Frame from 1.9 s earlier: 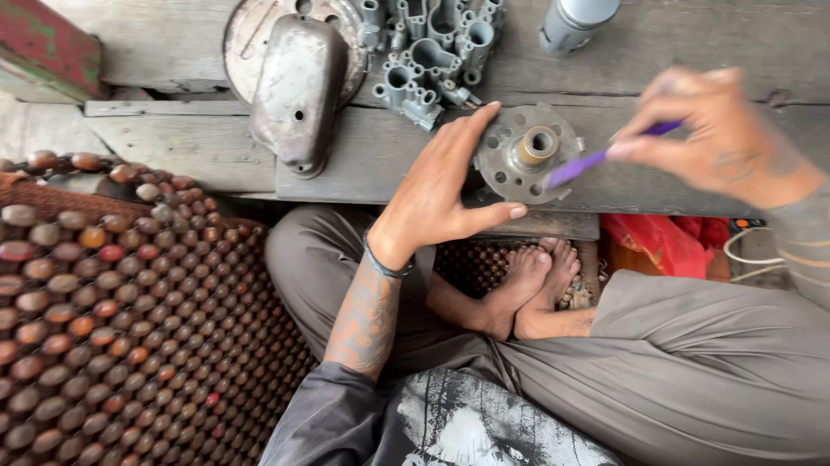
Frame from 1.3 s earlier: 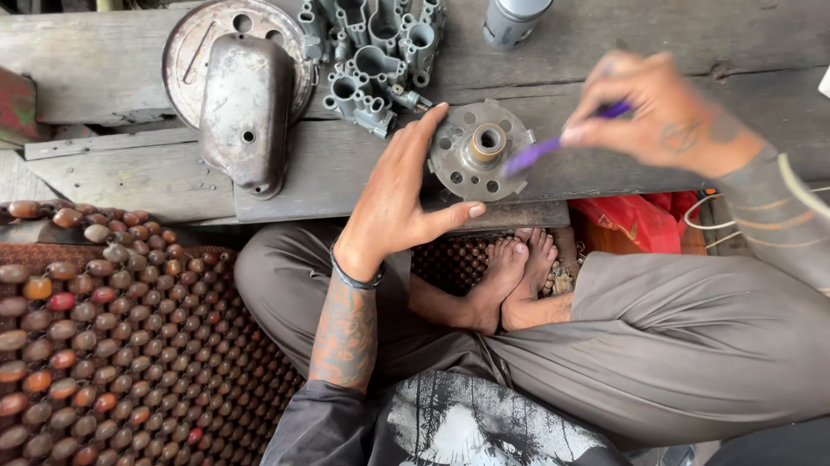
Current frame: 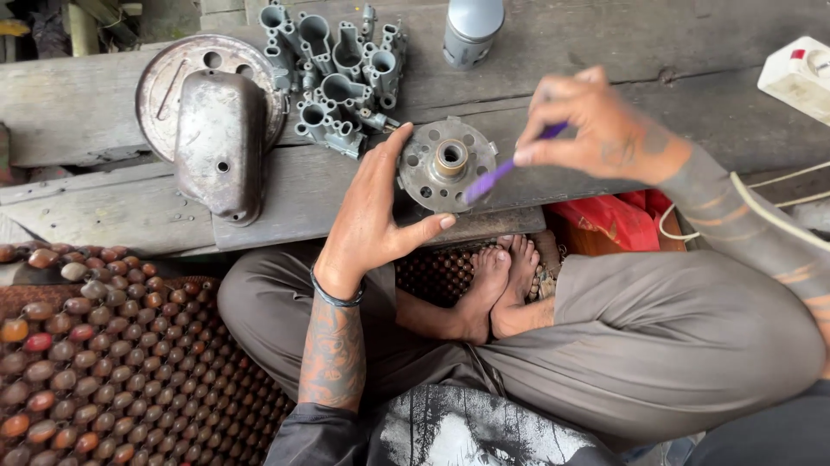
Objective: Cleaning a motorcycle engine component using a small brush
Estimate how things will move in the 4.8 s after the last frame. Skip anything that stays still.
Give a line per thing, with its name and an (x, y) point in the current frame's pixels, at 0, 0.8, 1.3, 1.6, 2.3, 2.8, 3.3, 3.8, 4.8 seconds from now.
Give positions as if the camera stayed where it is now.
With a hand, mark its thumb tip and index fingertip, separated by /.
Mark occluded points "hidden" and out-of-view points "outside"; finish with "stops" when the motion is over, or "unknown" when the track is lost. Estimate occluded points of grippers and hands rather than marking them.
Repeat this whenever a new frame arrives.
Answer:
purple toothbrush: (515, 162) (536, 116) (515, 162) (508, 172) (521, 143) (518, 167) (536, 121) (508, 174) (526, 146)
right hand: (523, 157)/(527, 152) (540, 117)/(546, 107) (522, 165)/(526, 161) (517, 163)/(523, 158) (525, 142)/(531, 138) (525, 168)/(530, 162) (539, 123)/(550, 120) (515, 174)/(521, 169) (532, 146)/(535, 141)

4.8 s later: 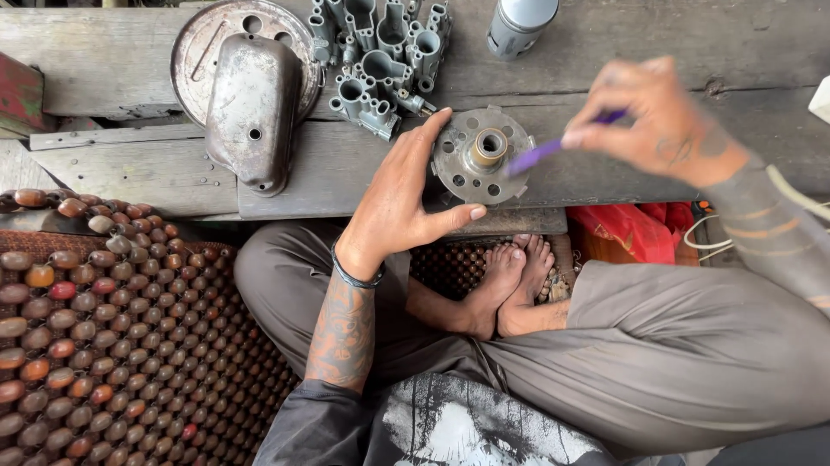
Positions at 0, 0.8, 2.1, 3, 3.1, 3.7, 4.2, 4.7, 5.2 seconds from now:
purple toothbrush: (564, 142) (559, 158) (540, 176) (558, 151) (549, 161) (545, 168) (576, 114) (545, 168) (570, 133)
right hand: (571, 143)/(574, 137) (567, 160)/(574, 156) (547, 177)/(554, 174) (565, 151)/(569, 147) (555, 160)/(561, 157) (553, 171)/(559, 166) (580, 116)/(588, 106) (553, 171)/(559, 165) (574, 138)/(585, 128)

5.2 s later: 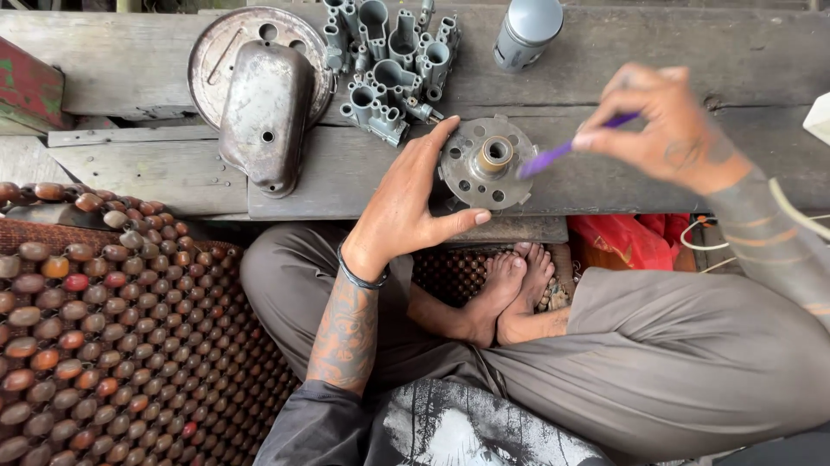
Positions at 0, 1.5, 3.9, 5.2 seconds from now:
purple toothbrush: (576, 144) (604, 104) outside (552, 148)
left hand: (482, 218)/(453, 121) (483, 218)/(456, 121) (458, 219)/(465, 72) (478, 230)/(497, 104)
right hand: (580, 148)/(590, 139) (607, 105)/(615, 99) outside (534, 133)/(551, 145)

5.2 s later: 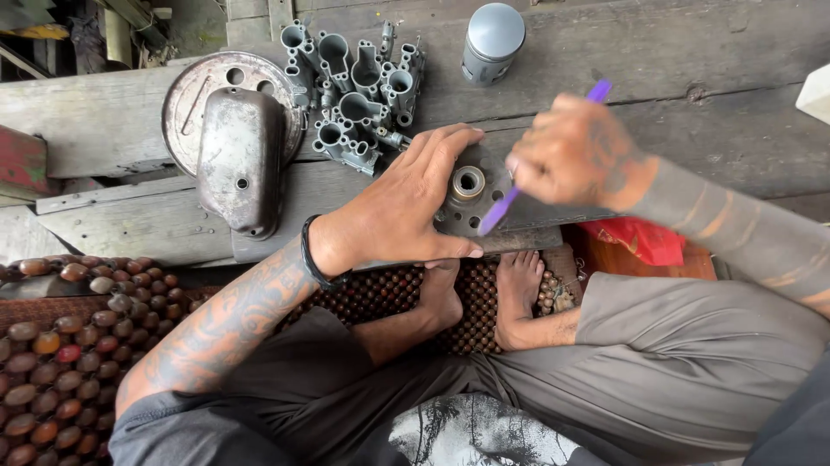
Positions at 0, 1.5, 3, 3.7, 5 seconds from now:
purple toothbrush: (538, 162) (551, 148) (546, 159) (558, 121) (564, 105)
left hand: (471, 252)/(476, 132) (460, 249)/(477, 143) (456, 249)/(478, 152) (443, 242)/(479, 140) (459, 245)/(475, 148)
right hand: (519, 150)/(537, 159) (536, 129)/(553, 143) (531, 143)/(536, 149) (534, 113)/(561, 125) (524, 124)/(573, 110)

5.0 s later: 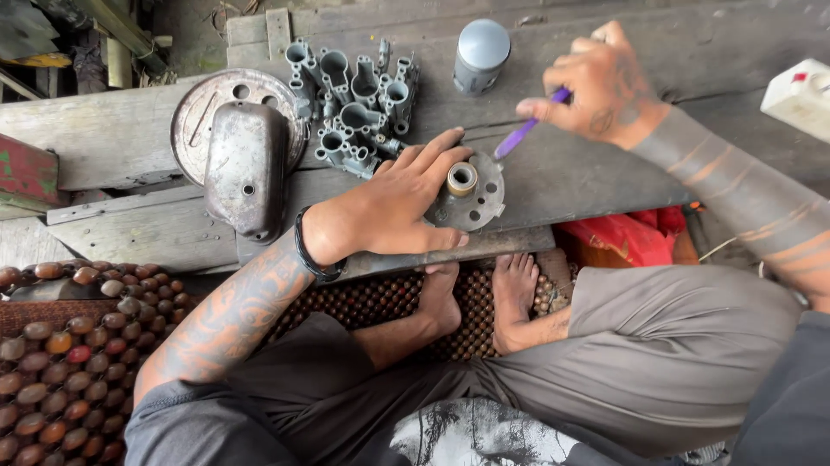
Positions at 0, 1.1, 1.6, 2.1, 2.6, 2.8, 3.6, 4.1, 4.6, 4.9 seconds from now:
purple toothbrush: (546, 109) (517, 169) (540, 125) (524, 168) (529, 152) (532, 144) (543, 148) (547, 139) (569, 143) (538, 168)
left hand: (453, 242)/(464, 151) (440, 247)/(466, 158) (443, 240)/(455, 161) (444, 244)/(447, 144) (459, 245)/(436, 154) (463, 245)/(440, 161) (447, 244)/(440, 168) (430, 240)/(441, 170) (424, 238)/(440, 173) (465, 246)/(441, 171)
right hand: (510, 128)/(555, 113) (507, 140)/(530, 147) (525, 105)/(563, 120) (505, 142)/(540, 149) unknown

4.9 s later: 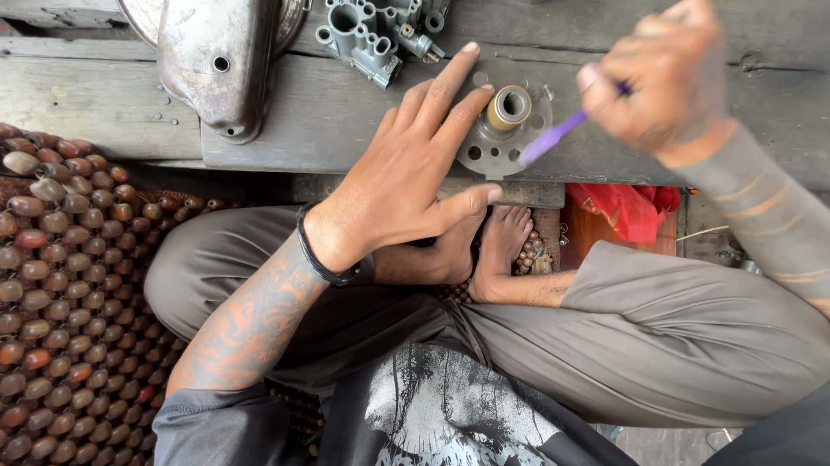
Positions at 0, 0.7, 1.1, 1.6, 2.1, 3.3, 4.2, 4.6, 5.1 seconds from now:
purple toothbrush: (585, 114) (584, 94) (605, 82) (592, 100) (580, 114) (599, 100) (599, 98) (597, 114) (610, 97)
left hand: (499, 193)/(487, 88) (485, 180)/(482, 73) (477, 174)/(476, 66) (471, 172)/(476, 67) (461, 168)/(475, 74) (467, 177)/(465, 80) (478, 176)/(462, 87) (466, 173)/(466, 92) (460, 169)/(470, 97)
right hand: (589, 66)/(613, 96) (586, 58)/(608, 92) (603, 47)/(624, 88) (595, 61)/(622, 101) (583, 64)/(615, 102) (584, 62)/(614, 98) (590, 59)/(621, 102) (588, 76)/(612, 108) (608, 57)/(632, 99)

